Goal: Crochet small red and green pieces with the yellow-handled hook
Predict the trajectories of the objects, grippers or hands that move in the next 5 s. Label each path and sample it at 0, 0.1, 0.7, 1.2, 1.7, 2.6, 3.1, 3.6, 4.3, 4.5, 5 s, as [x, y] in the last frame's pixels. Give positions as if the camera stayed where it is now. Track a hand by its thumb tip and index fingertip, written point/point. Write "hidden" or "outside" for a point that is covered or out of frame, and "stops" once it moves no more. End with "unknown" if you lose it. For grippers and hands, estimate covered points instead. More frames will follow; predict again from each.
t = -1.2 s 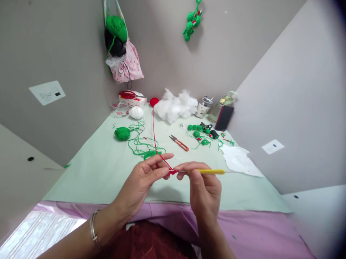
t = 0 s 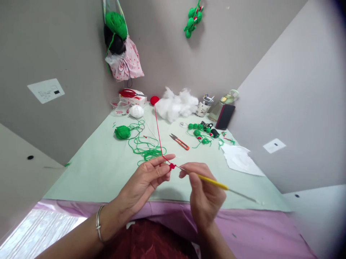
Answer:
yellow-handled crochet hook: [212, 181] [215, 176] [184, 199] [195, 196] [194, 199] [191, 207] [205, 177] [191, 199] [194, 194] [207, 184] [206, 169]
left hand: [173, 166]/[175, 156] [173, 165]/[174, 157] [176, 168]/[176, 155] [176, 166]/[173, 149] [173, 165]/[171, 151] [174, 167]/[170, 152] [176, 170]/[177, 156] [174, 166]/[176, 157] [175, 168]/[175, 155] stops
right hand: [187, 172]/[181, 168] [196, 169]/[189, 168] [178, 176]/[170, 170] [180, 173]/[174, 167] [180, 178]/[171, 173] [175, 183]/[167, 175] [186, 170]/[178, 170] [178, 178]/[171, 170] [177, 175]/[170, 169] [185, 172]/[178, 168] [188, 165]/[182, 165]

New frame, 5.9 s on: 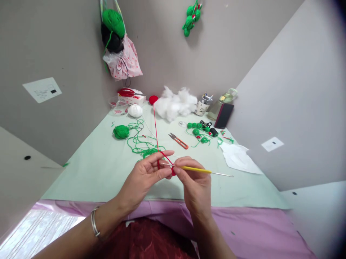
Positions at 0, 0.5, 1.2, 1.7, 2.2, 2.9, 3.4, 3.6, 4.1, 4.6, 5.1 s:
yellow-handled crochet hook: [196, 170] [199, 164] [200, 178] [199, 182] [195, 192] [196, 179] [194, 182] [189, 183] [190, 176] [188, 177] [188, 174]
small red crochet piece: [174, 171] [184, 170] [174, 169] [173, 169] [170, 168] [173, 169] [172, 168] [168, 169] [167, 175] [168, 172] [169, 172]
left hand: [173, 167]/[174, 152] [168, 165]/[174, 157] [173, 167]/[173, 153] [158, 160]/[168, 154] [171, 167]/[171, 151] [166, 162]/[164, 152] [171, 165]/[169, 153] [169, 168]/[169, 153] stops
right hand: [174, 166]/[178, 167] [182, 165]/[186, 166] [175, 168]/[176, 169] [176, 169]/[174, 170] [174, 173]/[169, 171] [174, 167]/[178, 168] [174, 168]/[175, 170] [171, 170]/[170, 172] [168, 171]/[172, 172] [167, 172]/[171, 169] [167, 171]/[172, 168]

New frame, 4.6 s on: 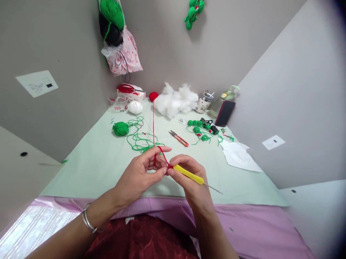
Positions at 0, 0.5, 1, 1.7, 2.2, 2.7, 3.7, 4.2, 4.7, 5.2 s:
yellow-handled crochet hook: [189, 175] [190, 172] [190, 171] [193, 170] [196, 175] [194, 175] [201, 180] [203, 163] [203, 192] [203, 184]
small red crochet piece: [169, 170] [170, 170] [171, 170] [173, 167] [174, 163] [172, 164] [171, 166] [171, 169] stops
left hand: [170, 168]/[172, 151] [168, 166]/[171, 149] [168, 166]/[171, 150] [156, 150]/[162, 142] [174, 163]/[166, 141] [172, 161]/[168, 143] [174, 164]/[171, 147] [174, 165]/[171, 147] [170, 161]/[167, 146] [170, 160]/[168, 144]
right hand: [168, 170]/[172, 167] [168, 168]/[173, 165] [169, 168]/[174, 165] [173, 166]/[178, 164] [173, 163]/[179, 164] [177, 165]/[177, 160] [179, 168]/[175, 166] [185, 163]/[177, 164] [179, 176]/[171, 172] [181, 173]/[173, 169]

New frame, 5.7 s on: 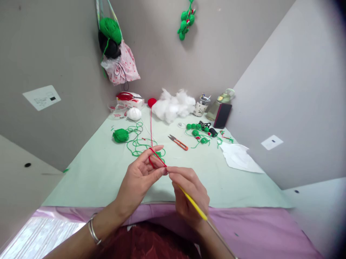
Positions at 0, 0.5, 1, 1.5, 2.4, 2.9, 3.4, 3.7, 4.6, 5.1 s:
yellow-handled crochet hook: [195, 206] [203, 186] [197, 189] [205, 173] [201, 168] [177, 205] [202, 177] [191, 195] [187, 197] [197, 201]
left hand: [169, 165]/[163, 147] [167, 164]/[166, 149] [172, 167]/[169, 151] [169, 165]/[167, 152] [171, 168]/[171, 152] [171, 168]/[169, 152] [174, 170]/[174, 157] [170, 166]/[171, 157] [173, 168]/[171, 152] [170, 166]/[168, 151]
right hand: [175, 181]/[167, 175] [180, 176]/[174, 172] [175, 176]/[167, 171] [184, 171]/[177, 169] [184, 166]/[177, 166] [173, 183]/[163, 175] [181, 170]/[174, 169] [177, 176]/[170, 170] [174, 174]/[167, 168] [176, 180]/[167, 173]

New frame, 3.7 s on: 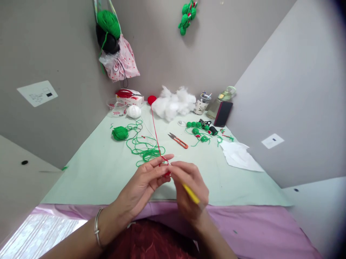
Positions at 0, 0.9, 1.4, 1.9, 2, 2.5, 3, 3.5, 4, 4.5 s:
yellow-handled crochet hook: [191, 194] [187, 195] [198, 199] [204, 167] [204, 168] [200, 170] [210, 181] [205, 187] [198, 184] [203, 166]
left hand: [170, 164]/[172, 155] [173, 167]/[171, 150] [170, 164]/[168, 149] [171, 166]/[171, 152] [172, 167]/[172, 151] [174, 169]/[167, 145] [171, 165]/[165, 145] [169, 164]/[166, 149] [171, 166]/[162, 146] [169, 164]/[167, 149]
right hand: [177, 174]/[170, 168] [174, 172]/[167, 167] [176, 179]/[167, 172] [187, 164]/[180, 165] [185, 165]/[178, 165] [182, 167]/[174, 165] [189, 171]/[182, 168] [184, 175]/[178, 169] [177, 174]/[169, 169] [187, 166]/[180, 166]

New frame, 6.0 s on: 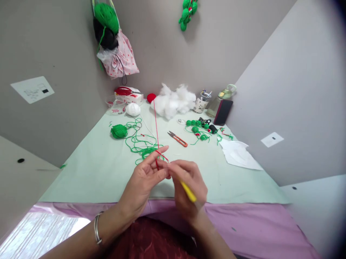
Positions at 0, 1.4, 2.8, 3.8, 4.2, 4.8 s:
yellow-handled crochet hook: [189, 192] [198, 198] [200, 173] [206, 171] [184, 196] [210, 176]
small red crochet piece: [169, 172] [169, 171] [168, 168] [168, 168] [167, 167] [165, 164]
right hand: [175, 171]/[168, 167] [179, 176]/[171, 169] [180, 167]/[173, 164] [186, 167]/[177, 165] [174, 174]/[167, 168] [186, 168]/[179, 165]

